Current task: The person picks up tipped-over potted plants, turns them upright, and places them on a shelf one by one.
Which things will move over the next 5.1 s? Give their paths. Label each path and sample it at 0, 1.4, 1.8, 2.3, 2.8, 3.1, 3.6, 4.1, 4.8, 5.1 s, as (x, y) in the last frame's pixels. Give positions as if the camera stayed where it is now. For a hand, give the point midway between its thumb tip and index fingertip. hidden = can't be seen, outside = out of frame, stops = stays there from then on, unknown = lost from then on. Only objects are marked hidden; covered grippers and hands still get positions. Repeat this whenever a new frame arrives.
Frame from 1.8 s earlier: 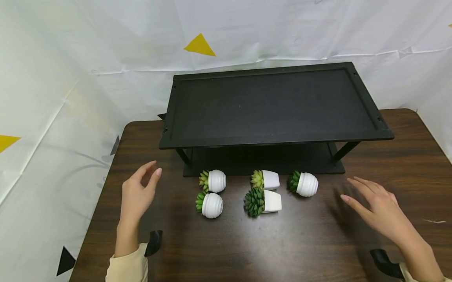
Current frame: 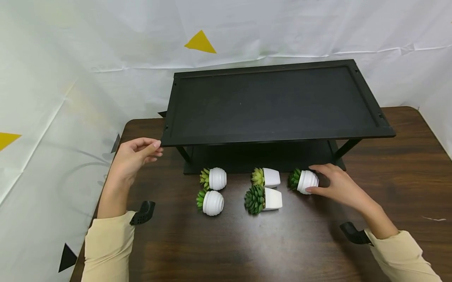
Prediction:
green succulent in round white ribbed pot: (304, 181) (308, 183) (311, 185) (317, 187) (321, 189) stops
right hand: (306, 177) (311, 183) (315, 186) stops

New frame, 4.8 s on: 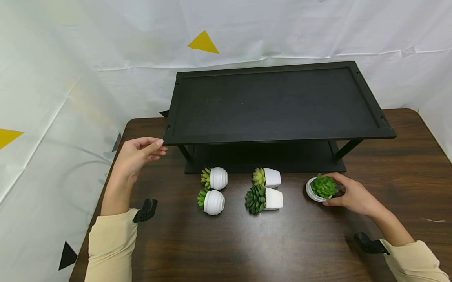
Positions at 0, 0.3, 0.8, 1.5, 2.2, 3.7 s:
green succulent in round white ribbed pot: (321, 188) (322, 188) (325, 184) (329, 177) (332, 161) hidden
right hand: (318, 186) (319, 187) (323, 184) (326, 179) (330, 165) unknown

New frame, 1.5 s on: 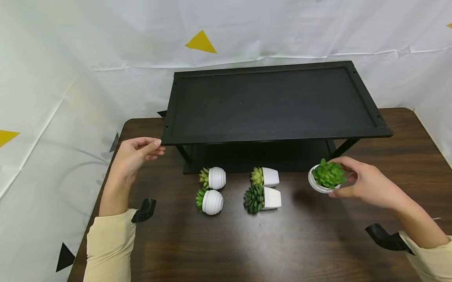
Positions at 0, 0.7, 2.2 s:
green succulent in round white ribbed pot: (326, 176) (329, 160) hidden
right hand: (324, 178) (328, 164) unknown

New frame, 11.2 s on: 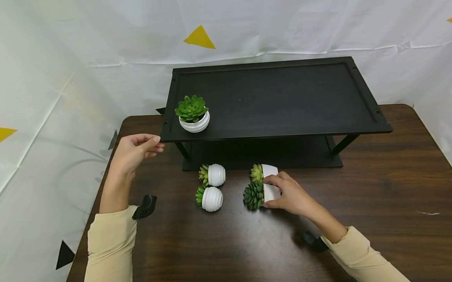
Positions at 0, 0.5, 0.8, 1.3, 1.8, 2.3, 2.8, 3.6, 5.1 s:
dark green succulent in square white pot: (262, 195) (262, 195) (263, 195) (267, 194) (278, 195) (286, 196) (287, 197) (302, 189) (319, 164)
right hand: (264, 191) (265, 191) (266, 192) (274, 191) (286, 190) (291, 193) (292, 194) (307, 186) (327, 165)

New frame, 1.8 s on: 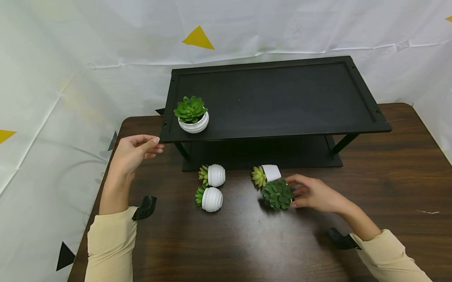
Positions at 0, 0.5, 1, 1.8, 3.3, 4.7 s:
dark green succulent in square white pot: (278, 195) (286, 195) (286, 196) (302, 189) (319, 164) (300, 128)
right hand: (286, 190) (291, 192) (292, 194) (307, 186) (327, 165) (308, 132)

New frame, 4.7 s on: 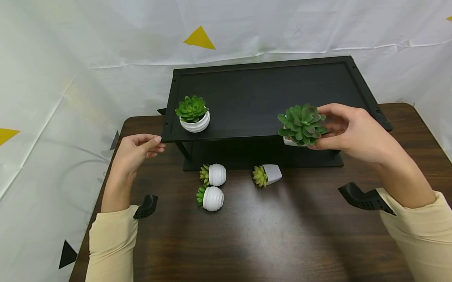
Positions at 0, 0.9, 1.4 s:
dark green succulent in square white pot: (301, 127) (284, 112) (278, 107)
right hand: (309, 132) (292, 116) (284, 110)

